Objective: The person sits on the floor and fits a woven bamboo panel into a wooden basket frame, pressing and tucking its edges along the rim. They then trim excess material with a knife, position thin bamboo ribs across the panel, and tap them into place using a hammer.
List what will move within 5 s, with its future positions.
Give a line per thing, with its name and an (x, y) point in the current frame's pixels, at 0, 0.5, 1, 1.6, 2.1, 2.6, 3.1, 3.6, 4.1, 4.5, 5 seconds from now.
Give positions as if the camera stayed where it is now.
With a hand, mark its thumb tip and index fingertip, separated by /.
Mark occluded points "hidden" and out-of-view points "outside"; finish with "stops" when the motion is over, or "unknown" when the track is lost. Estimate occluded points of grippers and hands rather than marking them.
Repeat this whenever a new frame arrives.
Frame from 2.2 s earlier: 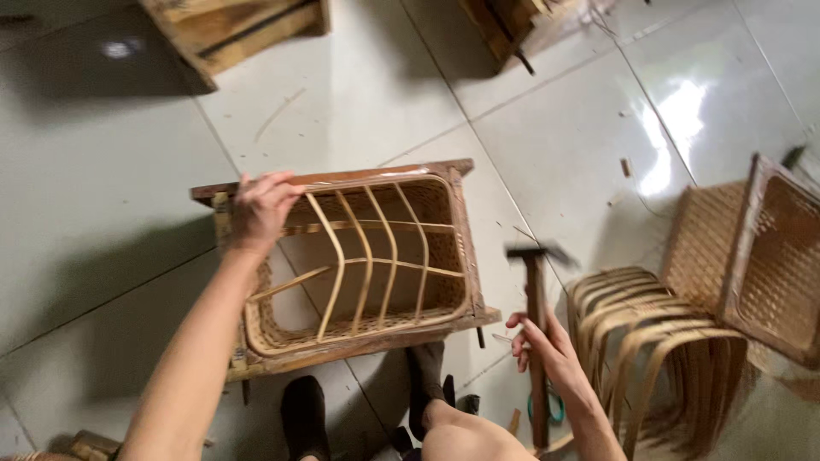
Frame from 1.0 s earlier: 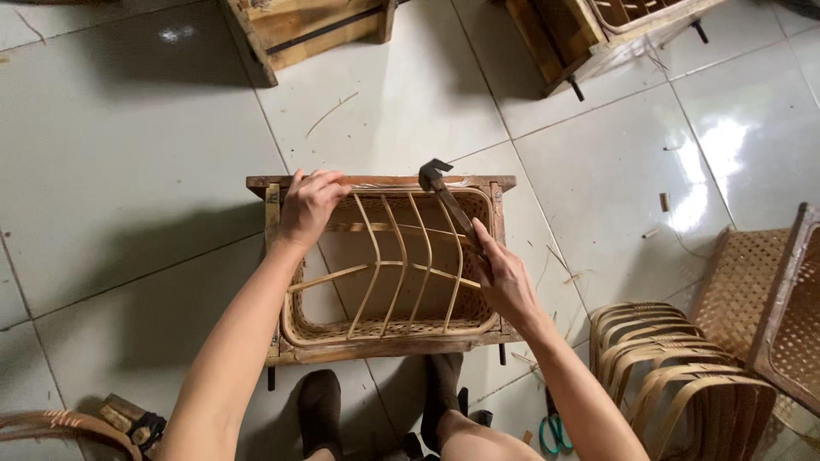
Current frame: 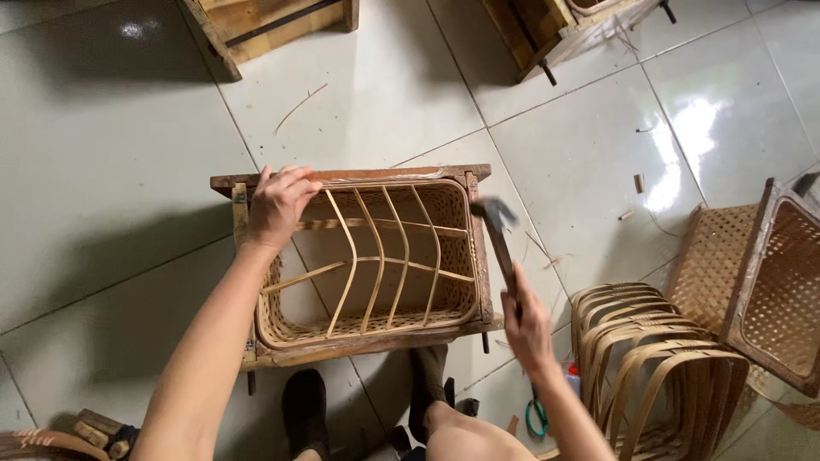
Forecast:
wooden frame with woven bamboo basket: (361, 265) (356, 260) (372, 245) (383, 244) (386, 246) (385, 247) (379, 250) (372, 254) (360, 260) (357, 259) (361, 252)
claw hammer with wooden handle: (504, 256) (509, 355) (477, 351) (415, 339) (333, 329) (333, 207) (406, 207) (489, 219) (503, 257) (511, 317) (470, 370)
left hand: (314, 190)/(314, 186) (258, 299)/(226, 258) (282, 316)/(258, 292) (284, 306)/(269, 296) (248, 303)/(267, 292) (292, 308)/(266, 296) (287, 310)/(264, 298) (276, 313)/(256, 301) (265, 317)/(244, 305) stops
right hand: (503, 292)/(515, 260) (514, 385)/(523, 355) (491, 382)/(489, 349) (451, 364)/(433, 333) (378, 345)/(353, 317) (362, 239)/(346, 206) (425, 236)/(418, 204) (495, 247)/(502, 219) (511, 288)/(521, 258) (512, 357)/(523, 326) (486, 395)/(490, 367)

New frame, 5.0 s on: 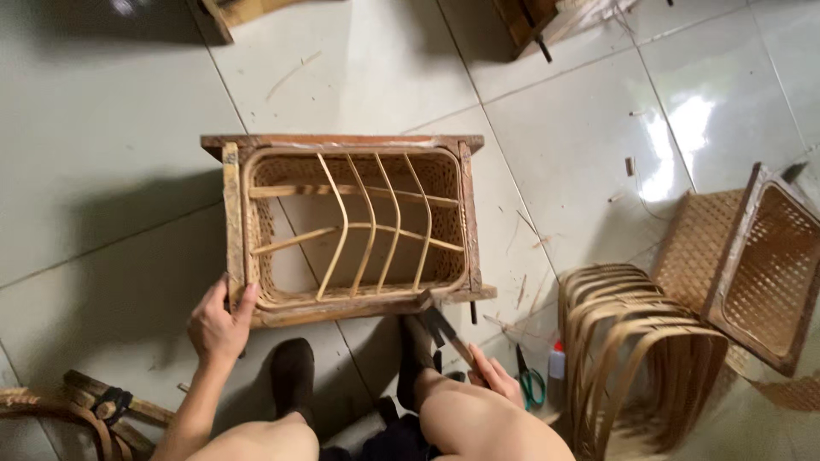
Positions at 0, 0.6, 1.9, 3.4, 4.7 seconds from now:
wooden frame with woven bamboo basket: (352, 228) (353, 241) (348, 234) (351, 254) (353, 259)
claw hammer with wooden handle: (459, 346) (530, 240) (509, 306) (600, 259) (535, 226)
left hand: (255, 285)/(232, 272) (237, 248)/(247, 245) (195, 258)/(188, 246) (251, 260)/(205, 231) (368, 316)/(364, 304)
right hand: (474, 370)/(478, 343) (523, 271)/(536, 257) (519, 225)/(516, 222) (647, 213)/(643, 211) (528, 229)/(533, 211)

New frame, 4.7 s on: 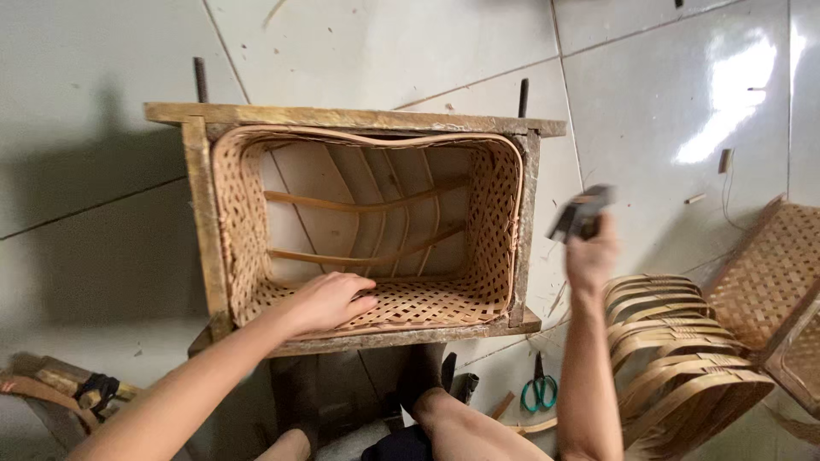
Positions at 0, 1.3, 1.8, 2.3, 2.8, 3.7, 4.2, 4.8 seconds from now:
wooden frame with woven bamboo basket: (365, 233) (375, 223) (377, 221) (373, 222) (377, 220) (373, 222) (367, 226) (364, 224)
claw hammer with wooden handle: (584, 220) (537, 276) stops
left hand: (376, 302)/(372, 283) (371, 281)/(359, 285) (373, 282)/(358, 285) (370, 281)/(367, 263) (327, 279)/(324, 278) (375, 279)/(369, 281) (378, 276)/(374, 268) (279, 281)/(268, 284)
right hand: (575, 225)/(586, 204) (399, 281)/(421, 286) (395, 280)/(419, 280) (385, 288)/(420, 283) (388, 281)/(382, 262) (393, 289)/(398, 277) (421, 277)/(454, 280) (366, 285)/(379, 276)

